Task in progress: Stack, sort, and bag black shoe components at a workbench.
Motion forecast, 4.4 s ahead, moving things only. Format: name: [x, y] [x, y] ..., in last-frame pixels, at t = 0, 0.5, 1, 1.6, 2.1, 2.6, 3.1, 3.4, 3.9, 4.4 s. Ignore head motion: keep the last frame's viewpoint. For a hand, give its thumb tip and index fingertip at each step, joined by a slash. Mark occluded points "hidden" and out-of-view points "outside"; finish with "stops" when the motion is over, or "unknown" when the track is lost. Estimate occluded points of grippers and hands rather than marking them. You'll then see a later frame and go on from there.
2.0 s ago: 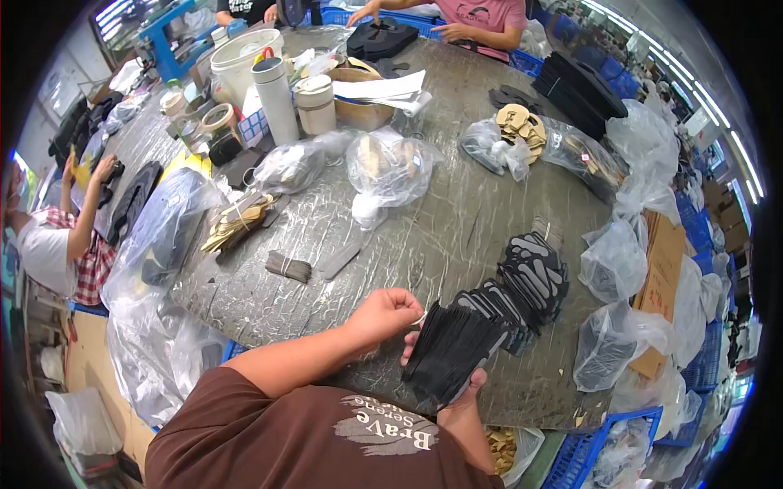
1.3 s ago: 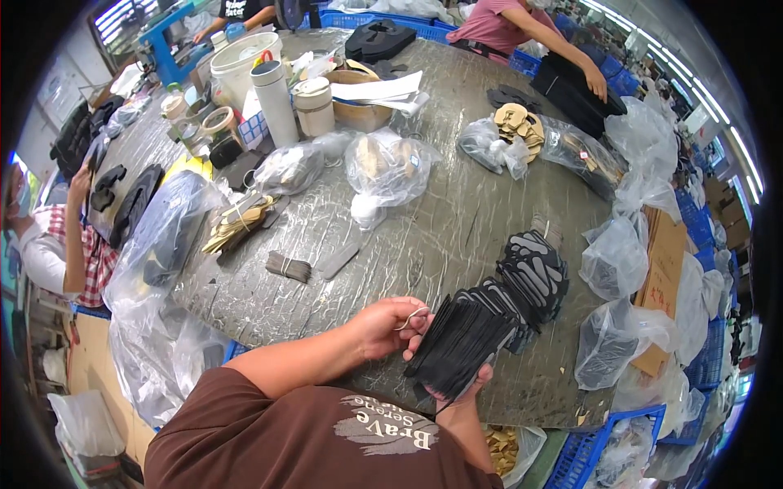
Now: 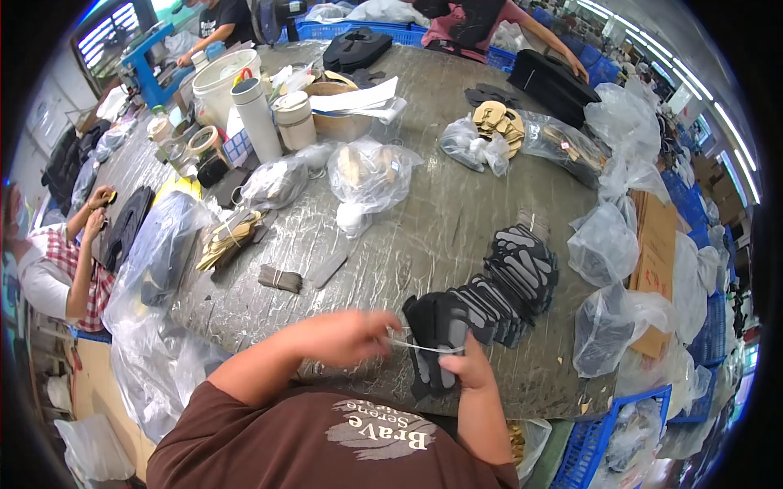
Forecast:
stack of black shoe pieces: [437, 333] [399, 338] [420, 297] [378, 284] [406, 281] [378, 261] [391, 257] [402, 261] [407, 262] [394, 247]
white rubber band: [422, 346] [418, 333] [420, 303] [386, 285] [397, 277] [372, 262] [383, 265] [390, 267] [396, 264] [387, 246]
left hand: [377, 349]/[397, 340] [393, 312]/[386, 312] [388, 346]/[400, 321] [367, 273]/[363, 255] [385, 282]/[379, 250] [344, 239]/[349, 216] [373, 295]/[387, 262] [377, 292]/[396, 265] [385, 293]/[403, 264] [447, 312]/[460, 279]
right hand: [431, 361]/[431, 317] [399, 375]/[405, 318] [409, 326]/[444, 287] [383, 310]/[399, 258] [406, 308]/[423, 264] [398, 295]/[413, 254] [415, 293]/[417, 288] [425, 288]/[425, 285] [423, 294]/[428, 288] [437, 353]/[437, 346]

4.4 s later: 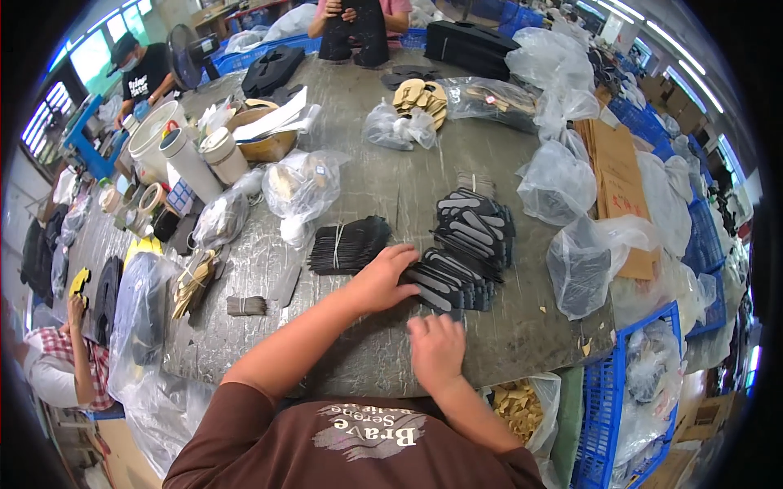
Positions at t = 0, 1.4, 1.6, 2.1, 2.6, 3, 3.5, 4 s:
stack of black shoe pieces: [447, 281] [438, 313] [432, 307] [449, 300] [439, 325] [436, 340] [421, 343] [433, 334]
left hand: [413, 294]/[417, 259] [413, 350]/[431, 283] [411, 335]/[415, 282] [404, 302]/[406, 273] [424, 314]/[425, 286] [408, 338]/[427, 322] [409, 320]/[416, 310] [390, 300]/[393, 296]
right hand: [415, 336]/[413, 329] [434, 335]/[457, 293] [432, 331]/[452, 293] [453, 315]/[469, 291] [438, 366]/[447, 340] [432, 369]/[459, 324] [417, 369]/[435, 326] [430, 356]/[450, 325]

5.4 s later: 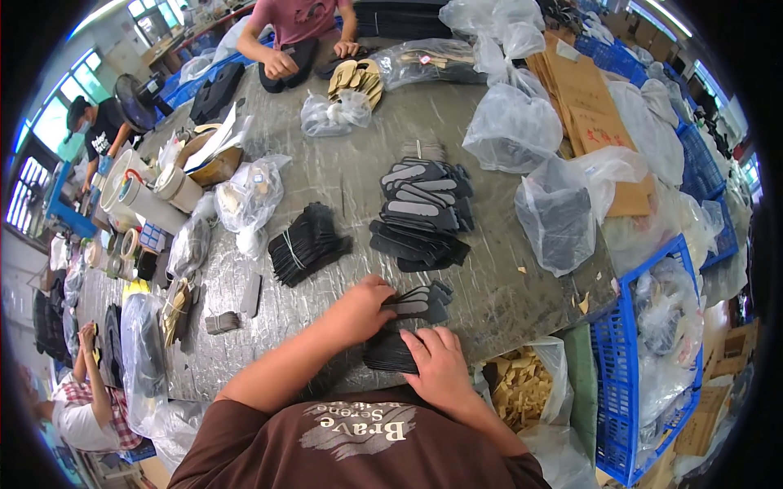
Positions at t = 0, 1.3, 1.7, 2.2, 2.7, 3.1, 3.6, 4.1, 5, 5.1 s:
stack of black shoe pieces: [391, 350] [383, 338] [382, 339] [390, 319] [383, 325] [378, 340] [368, 330] [368, 334] [370, 322] [375, 314]
left hand: [392, 315]/[395, 295] [416, 245]/[423, 219] [400, 255]/[416, 229] [376, 312]/[393, 270] [374, 306]/[383, 293] [351, 276]/[360, 275] [353, 293]/[360, 284] [360, 329]/[361, 291] [227, 239]/[229, 239] [224, 227]/[225, 228]
right hand: [405, 375]/[405, 335] [394, 365]/[396, 320] [394, 365]/[396, 321] [392, 365]/[410, 299] [399, 365]/[401, 289] [397, 374]/[392, 301] [380, 375]/[380, 304] [379, 367]/[383, 296] [390, 352]/[379, 286] [389, 349]/[386, 278]

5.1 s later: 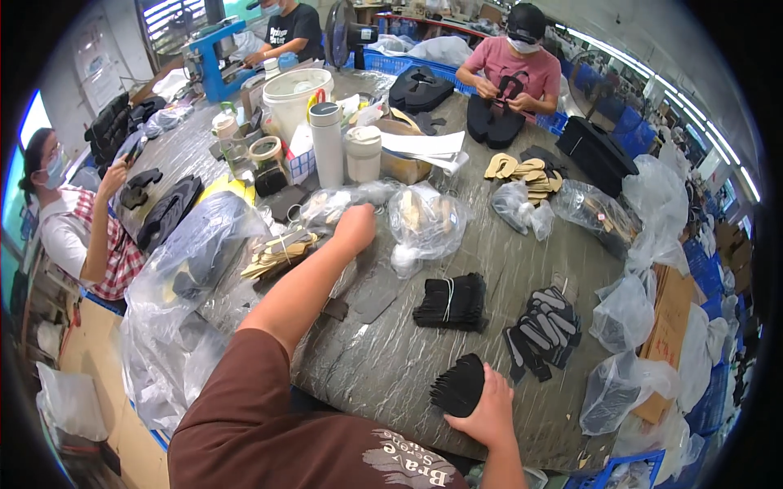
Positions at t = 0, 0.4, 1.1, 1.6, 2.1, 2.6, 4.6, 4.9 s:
stack of black shoe pieces: [459, 386] [482, 381] [462, 367] [462, 376] [450, 386] [449, 388] [448, 297] [460, 300]
white rubber band: hidden hidden [392, 268] [409, 316] [416, 330] [422, 344] hidden [446, 294]
left hand: [370, 217]/[368, 217] [370, 215]/[367, 217] [388, 267]/[386, 265] [409, 310]/[414, 306] [403, 311]/[415, 331] [418, 344]/[419, 340] [431, 373]/[437, 364] [466, 372]/[484, 363]
right hand: [448, 418]/[486, 366] [479, 417]/[478, 370] [472, 405]/[451, 341] [475, 412]/[449, 346] [446, 427]/[452, 361] [454, 431]/[431, 370] [432, 325]/[450, 268] [538, 309]/[564, 295]

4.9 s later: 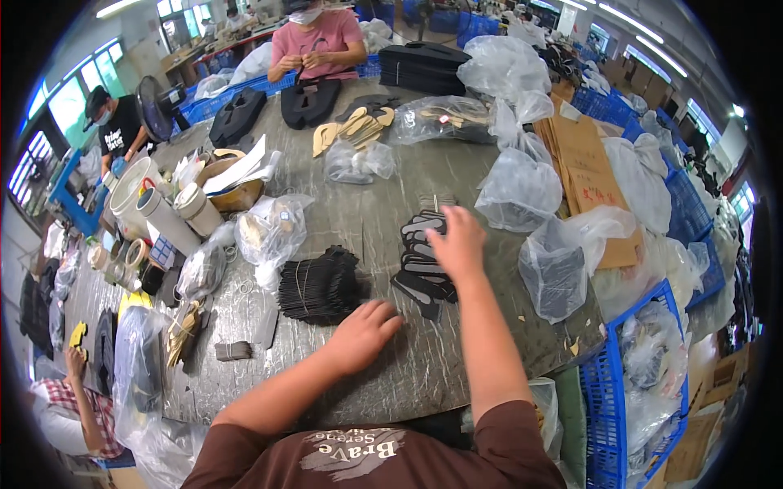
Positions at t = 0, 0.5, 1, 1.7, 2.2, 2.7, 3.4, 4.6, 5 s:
stack of black and gray shoe pieces: [427, 254] [430, 245] [426, 253] [429, 256] [422, 297] [418, 297] [423, 301] [424, 318] [424, 322]
left hand: [383, 338]/[395, 320] [408, 289]/[417, 276] [411, 221]/[413, 209] [425, 239]/[424, 223] [431, 266]/[428, 249] [427, 247]/[419, 229] [408, 352]/[415, 332] [419, 362]/[418, 311] [418, 374]/[416, 306]
right hand: [417, 240]/[437, 211] [430, 305]/[436, 265] [421, 291]/[436, 266] [427, 297]/[447, 248] [427, 331]/[450, 280] [424, 332]/[446, 285] [441, 330]/[457, 281] [424, 360]/[437, 306] [421, 361]/[437, 304]

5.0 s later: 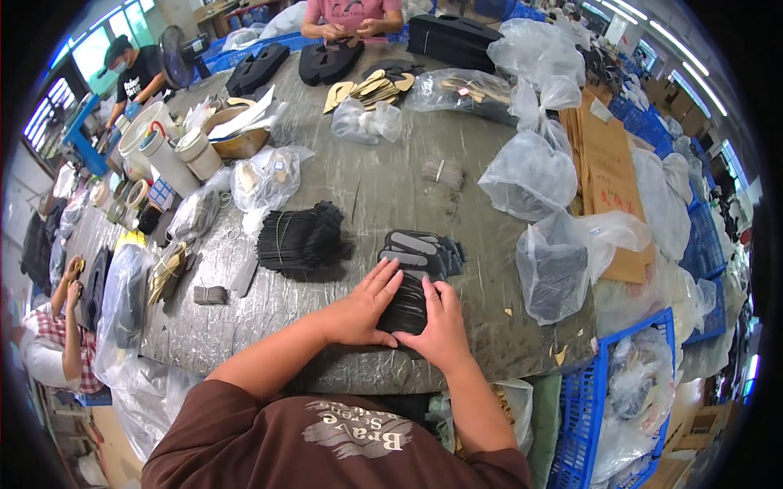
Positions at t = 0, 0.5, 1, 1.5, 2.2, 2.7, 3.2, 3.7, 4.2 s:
stack of black and gray shoe pieces: [407, 297] [406, 288] [401, 301] [399, 310] [384, 325] [384, 330] [389, 335] [374, 347] [372, 359]
left hand: [392, 350]/[401, 278] [374, 322]/[373, 314] [381, 350]/[383, 337] [392, 326]/[391, 273] [406, 284]/[409, 263] [401, 306]/[405, 287] [396, 312]/[403, 299] [409, 307]/[410, 296] [405, 328]/[408, 321]
right hand: [396, 337]/[422, 279] [406, 311]/[433, 274] [404, 337]/[423, 287] [400, 348]/[413, 289] [387, 355]/[405, 305] [387, 360]/[404, 312] [387, 361]/[411, 312] [383, 374]/[398, 322] [381, 380]/[390, 334]

